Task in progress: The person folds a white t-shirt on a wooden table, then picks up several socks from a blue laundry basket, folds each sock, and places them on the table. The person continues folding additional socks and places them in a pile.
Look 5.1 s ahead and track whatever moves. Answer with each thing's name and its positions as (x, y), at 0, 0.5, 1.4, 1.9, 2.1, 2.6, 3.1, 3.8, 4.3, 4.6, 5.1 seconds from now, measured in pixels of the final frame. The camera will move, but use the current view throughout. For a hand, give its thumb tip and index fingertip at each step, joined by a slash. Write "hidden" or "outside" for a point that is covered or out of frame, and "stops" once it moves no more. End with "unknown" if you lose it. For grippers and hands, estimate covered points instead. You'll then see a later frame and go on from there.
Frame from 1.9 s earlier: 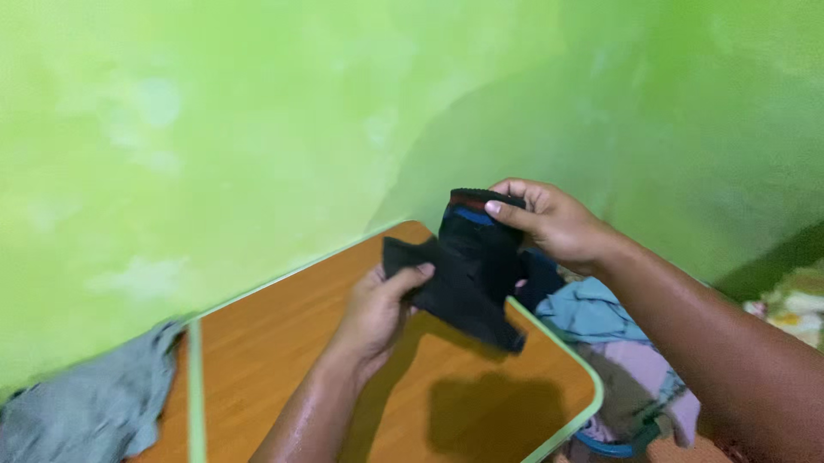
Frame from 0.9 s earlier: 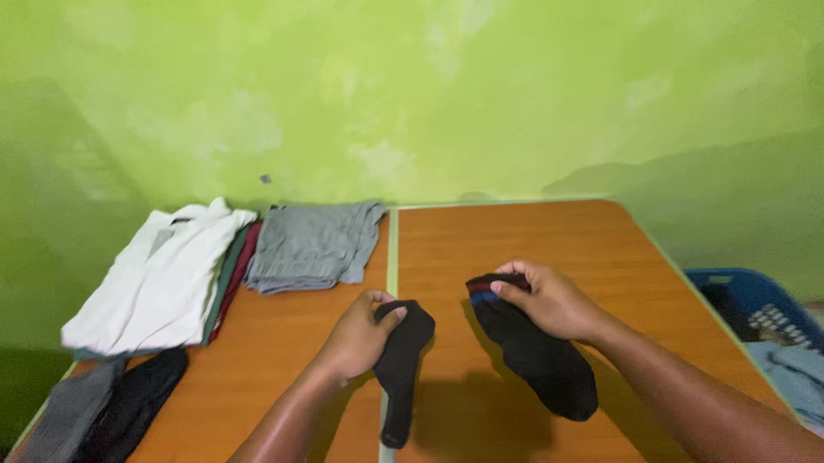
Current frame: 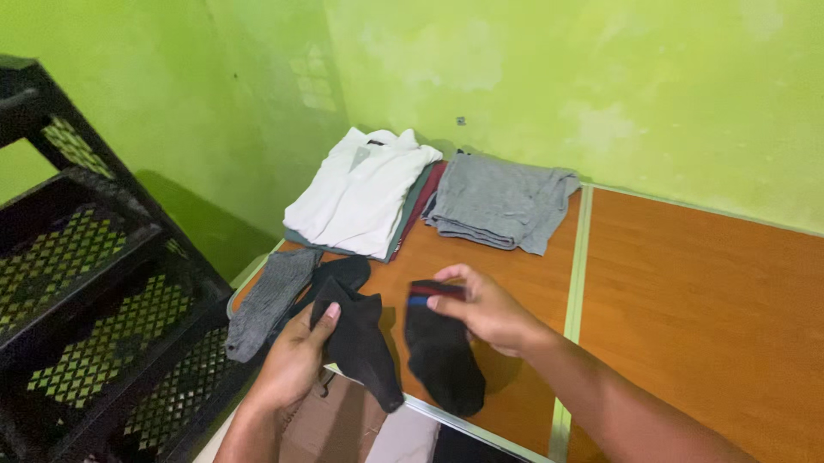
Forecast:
black sock with red and blue stripes: (442, 347) (422, 325) (367, 330) (369, 326) (370, 324) stops
plain black ankle sock: (360, 345) (363, 395) (335, 376) (363, 313) (377, 306) (430, 317) (445, 336) (425, 341) (405, 327) (387, 318) (387, 318)
left hand: (335, 306)/(351, 297) (389, 339)/(367, 309) (330, 338)/(346, 333) (334, 254)/(322, 263) (360, 237)/(358, 246) (394, 270)/(427, 291) (415, 364)/(408, 360) (423, 378)/(418, 369) (499, 357)/(495, 329) outside outside
right hand: (434, 303)/(437, 281) (398, 280)/(405, 269) (378, 297)/(392, 272) (373, 276)/(365, 267) (420, 265)/(396, 251) (444, 264)/(448, 252) (467, 280)/(472, 281) (431, 331)/(438, 299) (491, 322)/(486, 298) outside outside

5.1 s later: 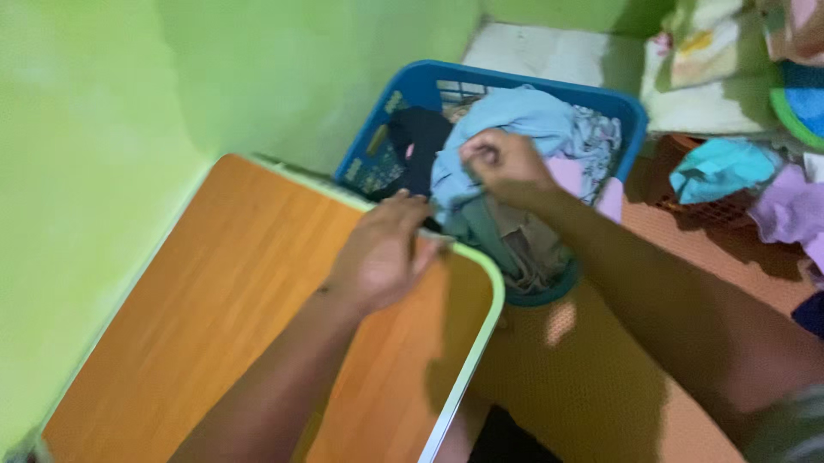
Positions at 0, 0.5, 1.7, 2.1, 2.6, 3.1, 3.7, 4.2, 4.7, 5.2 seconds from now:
plain black ankle sock: hidden (415, 178) (409, 146) (469, 76) hidden hidden hidden hidden hidden hidden
left hand: (440, 241)/(429, 207) (390, 177)/(387, 189) (387, 176)/(385, 176) (458, 164)/(433, 131) (285, 258)/(309, 222) outside outside outside outside outside
right hand: (469, 156)/(462, 155) (430, 193)/(425, 190) (405, 168)/(403, 153) (433, 93)/(452, 91) (306, 194)/(308, 165) outside outside outside outside outside

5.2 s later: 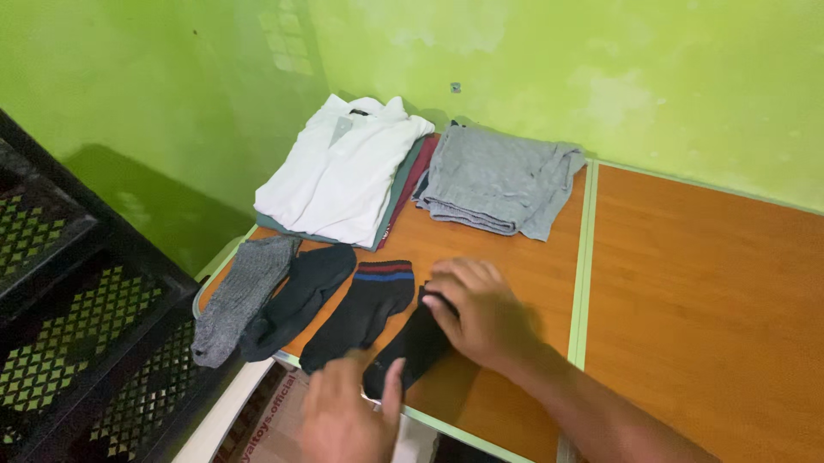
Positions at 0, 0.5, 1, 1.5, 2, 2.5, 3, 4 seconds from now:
plain black ankle sock: (415, 345) (458, 312) hidden hidden hidden hidden hidden hidden
left hand: (398, 368)/(365, 350) (423, 350)/(400, 324) outside outside outside outside outside outside
right hand: (431, 307)/(433, 288) (439, 328)/(438, 284) outside outside outside outside outside outside

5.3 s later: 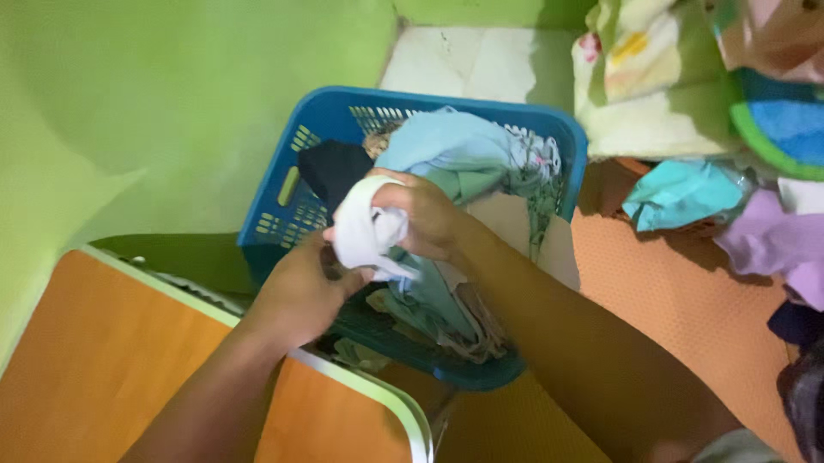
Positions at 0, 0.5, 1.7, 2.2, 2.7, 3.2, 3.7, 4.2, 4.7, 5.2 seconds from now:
white sock with blue logo: (371, 229) (347, 225) hidden hidden hidden outside outside outside outside outside
left hand: (368, 270)/(350, 238) (291, 230)/(287, 226) unknown
right hand: (375, 205)/(362, 199) (445, 177)/(450, 159) outside unknown

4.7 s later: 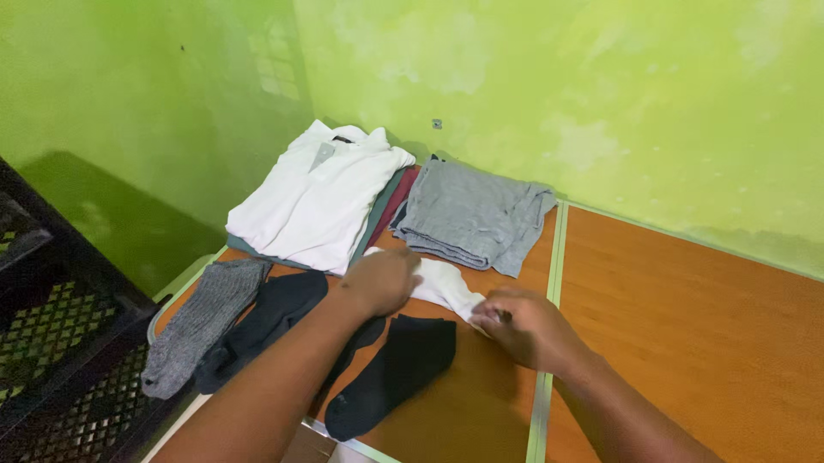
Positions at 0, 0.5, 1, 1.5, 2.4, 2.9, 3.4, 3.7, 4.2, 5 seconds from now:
white sock with blue logo: (435, 283) (441, 282) (451, 299) stops
left hand: (419, 280)/(413, 267) (419, 288)/(414, 269) (790, 336)/(797, 319) outside outside outside outside outside outside outside
right hand: (484, 324)/(485, 320) (483, 336)/(483, 321) (788, 341)/(780, 330) outside outside outside outside outside outside outside

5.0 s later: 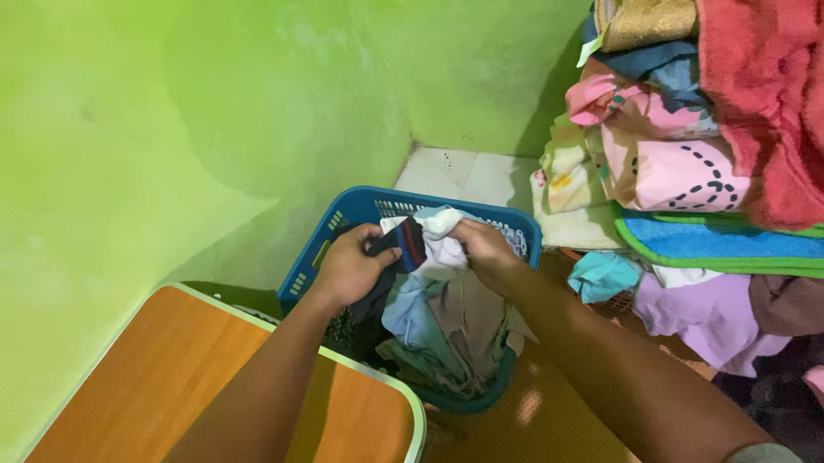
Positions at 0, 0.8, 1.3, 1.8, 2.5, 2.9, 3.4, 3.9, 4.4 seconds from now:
white sock with blue logo: (439, 239) (358, 348) outside hidden hidden hidden hidden hidden hidden
black sock with red and blue stripes: (397, 247) (275, 377) outside outside outside outside outside outside outside
left hand: (397, 255)/(382, 243) (292, 353)/(278, 359) outside outside outside outside outside outside outside
right hand: (447, 226)/(432, 226) (469, 196)/(389, 230) (307, 346)/(294, 348) outside outside outside outside outside outside

